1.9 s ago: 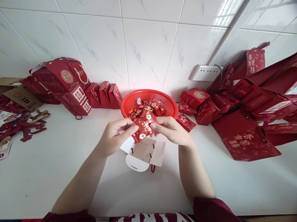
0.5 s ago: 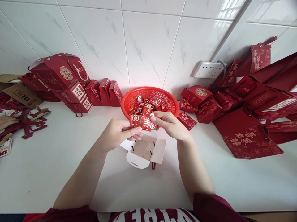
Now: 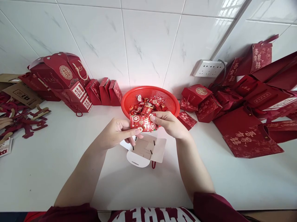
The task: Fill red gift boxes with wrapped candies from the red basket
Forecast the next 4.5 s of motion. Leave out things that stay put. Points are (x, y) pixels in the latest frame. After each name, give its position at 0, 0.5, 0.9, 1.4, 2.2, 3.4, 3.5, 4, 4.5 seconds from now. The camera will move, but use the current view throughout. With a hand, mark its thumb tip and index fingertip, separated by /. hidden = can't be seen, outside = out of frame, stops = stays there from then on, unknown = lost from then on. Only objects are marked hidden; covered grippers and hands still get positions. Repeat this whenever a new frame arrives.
red candy packet with white and gold motifs: (143, 123) (146, 150) stops
small red candy packet: hidden hidden hidden hidden hidden (161, 118) (160, 117) (151, 132) (143, 153)
left hand: (141, 131)/(142, 135) (129, 133)/(133, 128) (139, 132)/(140, 116) (138, 131)/(139, 116) (138, 130)/(138, 116) (139, 130)/(139, 116) (139, 130)/(138, 116) (140, 131)/(139, 115) (141, 132)/(140, 116)
right hand: (151, 116)/(153, 126) (153, 123)/(151, 126) (162, 118)/(160, 120) (159, 109)/(160, 108) (156, 114)/(157, 112) (153, 116)/(157, 118) (155, 118)/(157, 118) (157, 131)/(150, 126) (165, 134)/(163, 130)

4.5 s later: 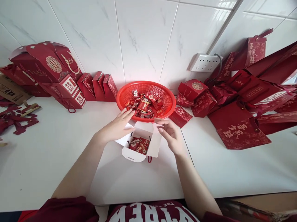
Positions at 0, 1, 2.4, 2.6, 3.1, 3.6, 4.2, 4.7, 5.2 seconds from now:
red gift box with white lining and cord handle: (140, 142) (143, 152) (150, 159) (150, 157) (149, 154) (149, 151) (146, 158) (66, 122) (63, 112)
left hand: (136, 128)/(136, 111) (130, 171)/(128, 156) (145, 159)/(146, 151) (145, 158)/(145, 148) (142, 158)/(134, 140) (144, 159)/(143, 142) (143, 174)/(145, 156) (72, 122)/(60, 117) (68, 111)/(57, 108)
right hand: (160, 128)/(158, 125) (162, 136)/(158, 135) (155, 152)/(151, 149) (153, 154)/(152, 143) (155, 150)/(149, 139) (153, 145)/(145, 141) (154, 145)/(147, 140) (149, 149)/(144, 143) (149, 148)/(144, 147)

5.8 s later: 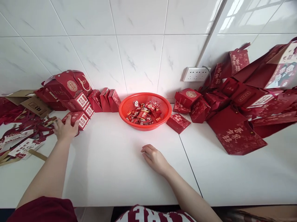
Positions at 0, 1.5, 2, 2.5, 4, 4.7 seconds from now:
red floral gift box with gold characters: (179, 123) (179, 123) (179, 123) (179, 123) (174, 126) (176, 129)

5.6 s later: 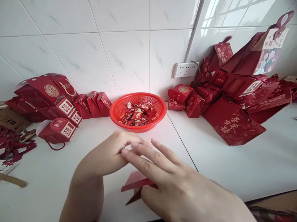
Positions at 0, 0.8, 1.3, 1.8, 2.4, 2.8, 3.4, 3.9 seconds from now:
red floral gift box with gold characters: (138, 186) (136, 153) (139, 142) (139, 151) (143, 151) (143, 151) (143, 151) (143, 146)
red candy packet with gold ends: (137, 115) (137, 115) (137, 115) (140, 118) (145, 124) (142, 120) (141, 114) (145, 114)
left hand: (145, 148)/(145, 157) (135, 131)/(135, 138) (132, 136)/(124, 144) (132, 140)/(118, 144) (139, 122)/(136, 122) (134, 115)/(133, 117) (132, 115)/(132, 118) (136, 130)/(133, 136)
right hand: (142, 191)/(149, 198) (148, 148)/(147, 157) (148, 110)/(146, 114) (134, 118)/(135, 116) (139, 119)/(144, 118) (138, 120)/(140, 123) (138, 120)/(135, 112) (148, 116)/(149, 109)

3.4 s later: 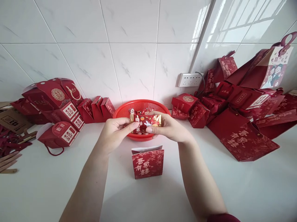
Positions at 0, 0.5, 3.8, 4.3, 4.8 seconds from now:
red floral gift box with gold characters: (148, 163) (148, 158) (144, 159) (141, 161) (139, 162)
left hand: (139, 124)/(138, 126) (141, 139)/(138, 146) (138, 146)/(137, 151) (135, 150)/(129, 156) (132, 149)/(126, 155)
right hand: (146, 130)/(142, 121) (156, 126)/(158, 119) unknown

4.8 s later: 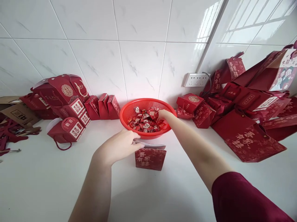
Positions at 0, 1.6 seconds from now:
left hand: (143, 144)/(137, 150) (165, 150)/(156, 156)
right hand: (155, 115)/(157, 113) (162, 136)/(156, 128)

